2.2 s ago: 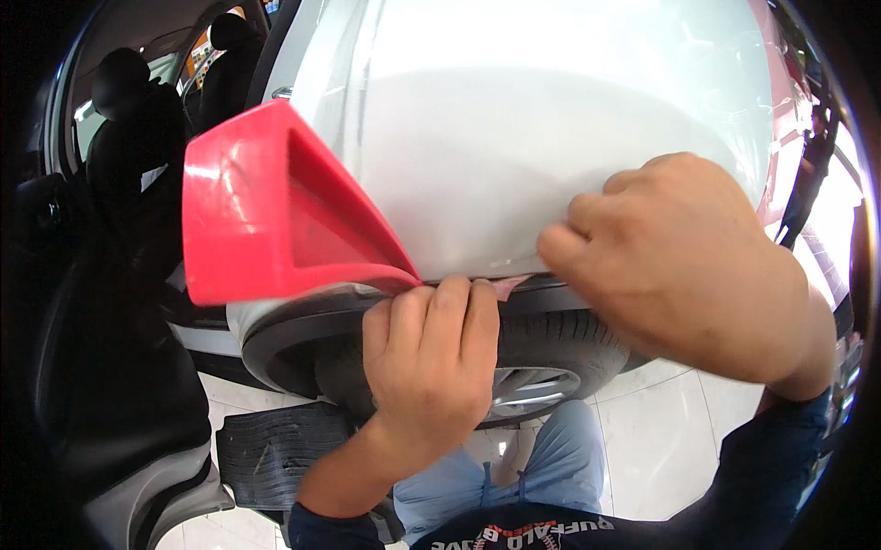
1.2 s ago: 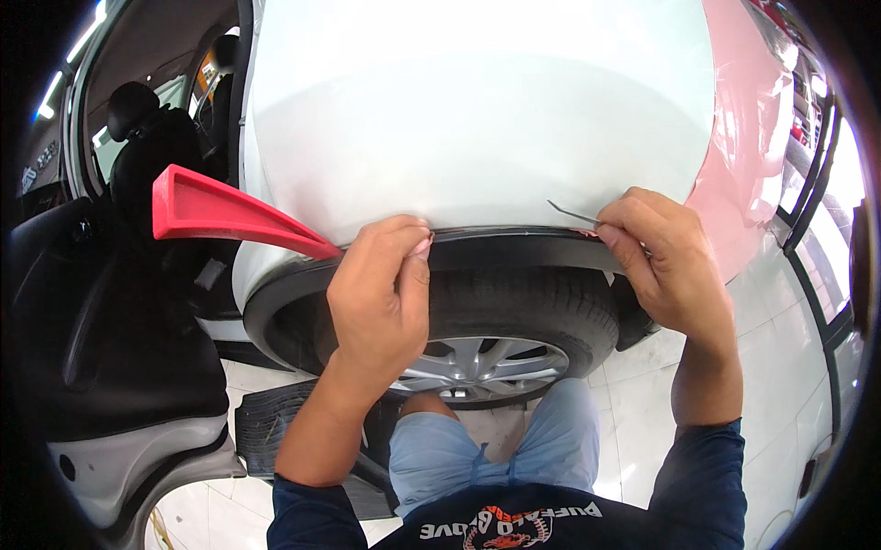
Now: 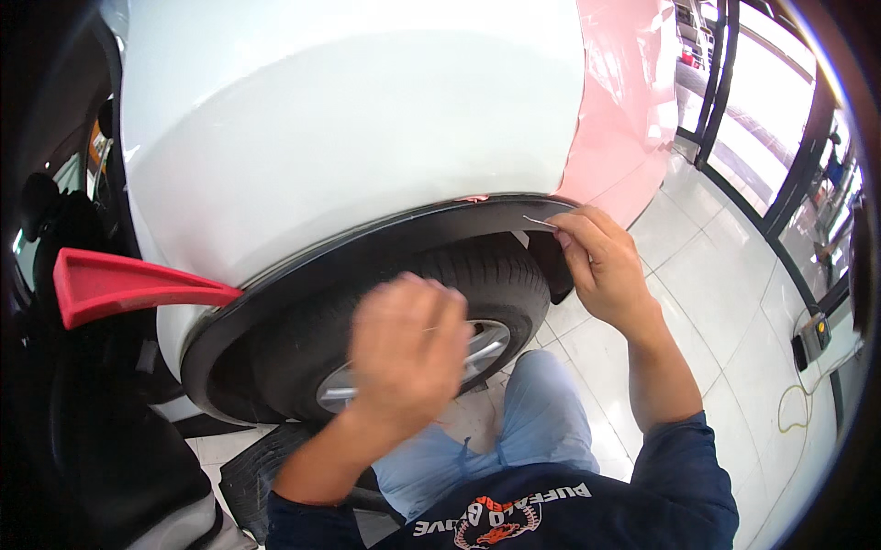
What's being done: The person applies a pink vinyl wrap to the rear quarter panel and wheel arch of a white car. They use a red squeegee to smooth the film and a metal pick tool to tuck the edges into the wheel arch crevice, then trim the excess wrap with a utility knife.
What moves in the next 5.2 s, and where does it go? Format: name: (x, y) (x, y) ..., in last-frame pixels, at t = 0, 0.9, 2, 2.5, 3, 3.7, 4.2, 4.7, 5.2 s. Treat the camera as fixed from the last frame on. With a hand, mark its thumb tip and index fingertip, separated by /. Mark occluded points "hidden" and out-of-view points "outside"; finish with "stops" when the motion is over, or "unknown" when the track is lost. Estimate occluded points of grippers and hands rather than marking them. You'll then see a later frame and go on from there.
red plastic wedge tool: (131, 285) (68, 325) (488, 380) (476, 403) (517, 389) (399, 450) stops
metal pick tool: (555, 225) (461, 275) (502, 394) (492, 412) hidden hidden (304, 260) (293, 280) (290, 290)
left hand: (450, 335)/(452, 304) (64, 351)/(84, 306) (156, 385)/(129, 354) (132, 303)/(116, 279) (213, 339)/(197, 322) (237, 333)/(211, 311) (244, 335)/(226, 313) (245, 344)/(235, 320) (248, 347)/(237, 324)
right hand: (566, 239)/(555, 221) (438, 308)/(424, 291) (496, 408)/(485, 400) (489, 418)/(480, 412) (560, 407)/(561, 399) (596, 409)/(594, 403) (353, 265)/(295, 245) (335, 297)/(286, 261) (343, 316)/(277, 271)

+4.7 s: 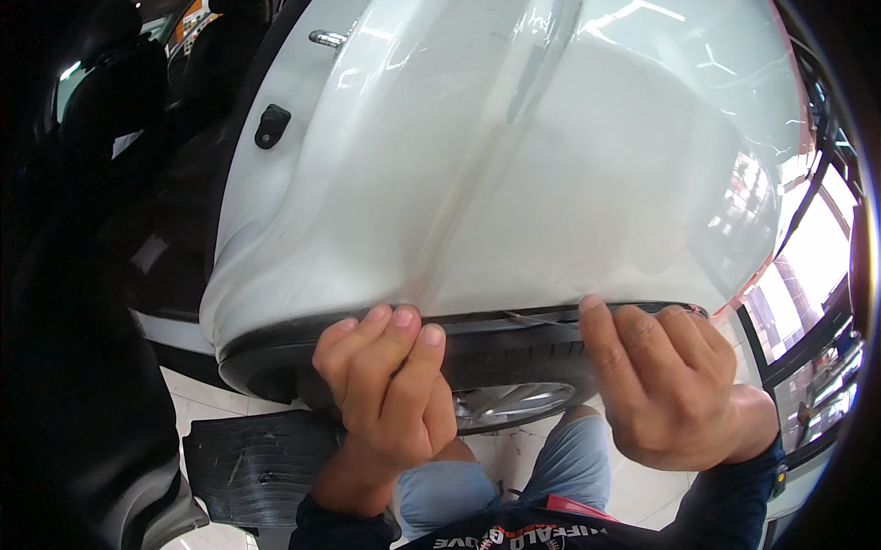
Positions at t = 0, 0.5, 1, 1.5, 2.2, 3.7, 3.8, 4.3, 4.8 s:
metal pick tool: (573, 323) (562, 332) (547, 323) (562, 326) (565, 304) (613, 367) (609, 369) (591, 360) (587, 383)
left hand: (419, 361)/(433, 330) (425, 367)/(437, 336) (427, 365)/(438, 333) (421, 366)/(433, 332) (425, 342)/(427, 323) (424, 358)/(435, 330) stops
right hand: (615, 361)/(601, 307) (621, 382)/(591, 314) (603, 368)/(577, 310) (609, 365)/(591, 312) (623, 359)/(606, 314) (591, 372)/(611, 346) (574, 376)/(586, 355) (560, 362)/(573, 342) (557, 369)/(566, 358)

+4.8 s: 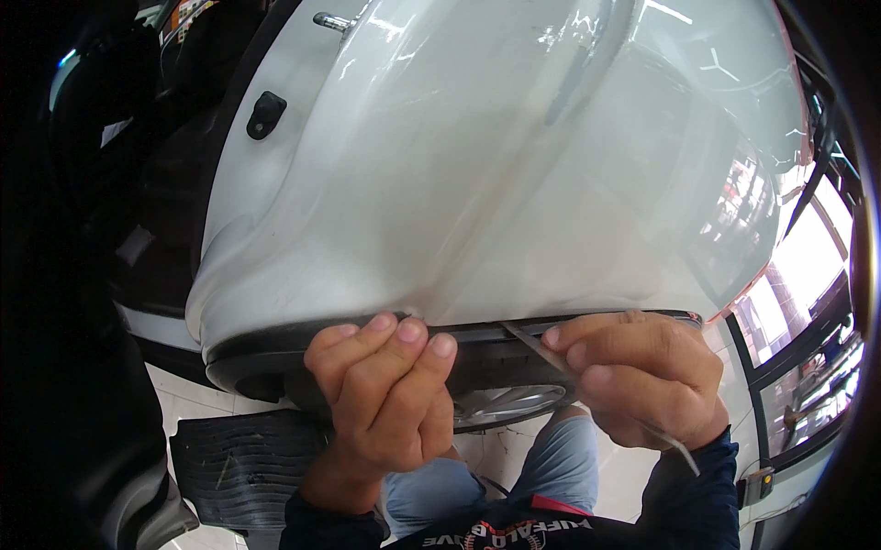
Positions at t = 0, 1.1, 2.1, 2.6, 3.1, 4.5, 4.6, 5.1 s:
metal pick tool: (600, 389) (620, 344) (614, 335) (605, 354) (620, 337) (708, 340) (690, 324) (760, 270)
left hand: (425, 369)/(446, 341) (425, 370)/(444, 342) (421, 376)/(444, 344) (420, 384)/(440, 351) (417, 373)/(441, 341) (446, 296)/(372, 248) (429, 309)/(349, 258) (340, 330)/(259, 226)
right hand: (567, 375)/(581, 365) (578, 345)/(565, 339) (609, 344)/(591, 340) (582, 346)/(586, 347) (594, 330)/(587, 340) (701, 354)/(695, 330) (674, 341)/(674, 324) (787, 292)/(776, 273)

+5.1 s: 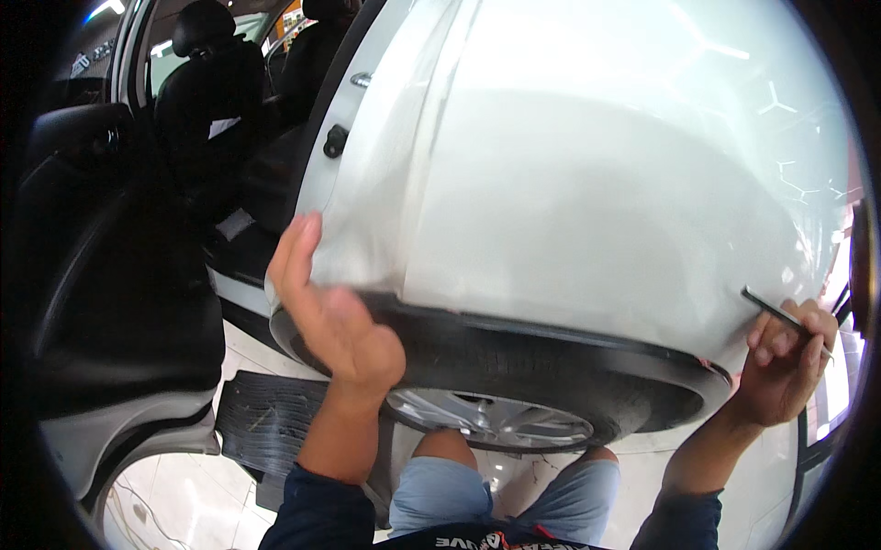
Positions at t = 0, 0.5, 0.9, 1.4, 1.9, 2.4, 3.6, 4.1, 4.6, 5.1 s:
metal pick tool: (787, 319) (764, 349) (733, 380) (533, 343) (525, 361) (534, 355) (522, 340) (535, 374) (527, 385) (509, 336)
tiny pink vinyl sliver: hidden hidden (462, 309) hidden hidden hidden (480, 331) (488, 370) hidden hidden
left hand: (330, 292)/(301, 224) (335, 328)/(314, 271) (402, 332)/(394, 303) (404, 352)/(405, 322) (404, 370)/(408, 334) (403, 367)/(410, 332) (406, 348)/(408, 318) (419, 348)/(409, 316) (435, 404)/(430, 382) (409, 340)/(406, 308)
right hand: (818, 350)/(806, 324) (790, 389)/(792, 358) (707, 391)/(683, 357) (563, 380)/(534, 310) (558, 386)/(530, 339) (571, 371)/(548, 340) (561, 380)/(537, 331) (571, 403)/(555, 368) (568, 414)/(548, 369) (560, 387)/(526, 319)

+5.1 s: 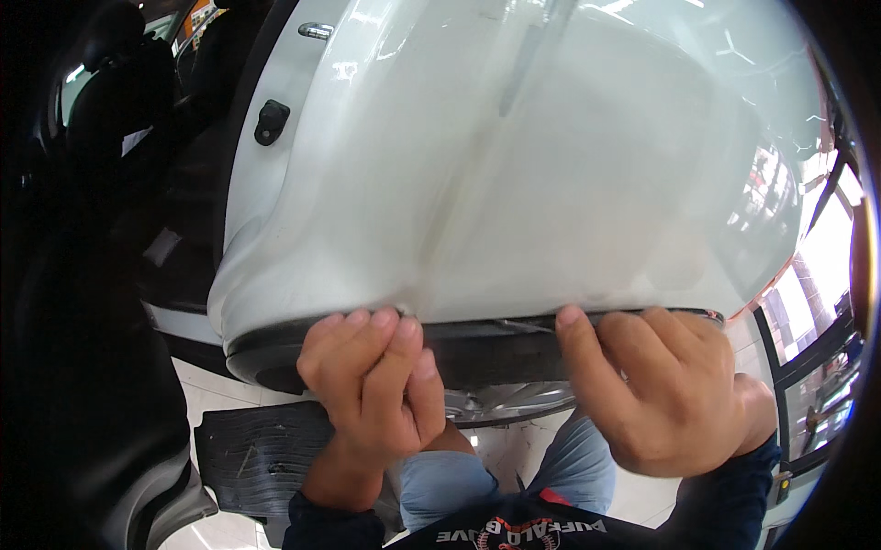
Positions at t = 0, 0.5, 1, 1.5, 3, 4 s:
metal pick tool: (553, 331) (549, 339) (554, 336) (546, 329) (545, 341) (529, 330)
left hand: (423, 355)/(414, 319) (417, 372)/(422, 338) (412, 369)/(417, 332) (409, 366)/(412, 329) (414, 378)/(415, 340) (419, 363)/(423, 326)
right hand: (611, 373)/(579, 312) (593, 374)/(560, 318) (601, 370)/(574, 319) (599, 371)/(571, 317) (591, 377)/(558, 320) (589, 365)/(565, 330)

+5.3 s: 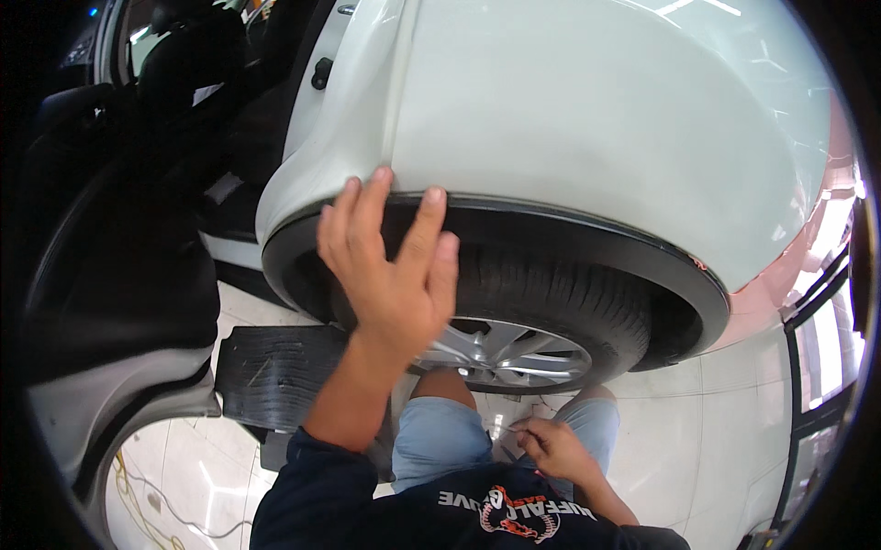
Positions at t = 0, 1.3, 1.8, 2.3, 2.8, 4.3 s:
metal pick tool: (520, 432) (570, 404) (681, 353) (685, 343) (601, 440) (700, 279)
left hand: (433, 234)/(425, 187) (524, 257)/(545, 209) (602, 271)/(629, 236) (619, 276)/(643, 249) (568, 321)/(569, 284) (672, 259)/(697, 248)
right hand: (525, 437)/(519, 426) (579, 414)/(570, 403) (684, 368)/(686, 350) (681, 364)/(680, 349) (603, 447)/(601, 443) (713, 315)/(718, 283)

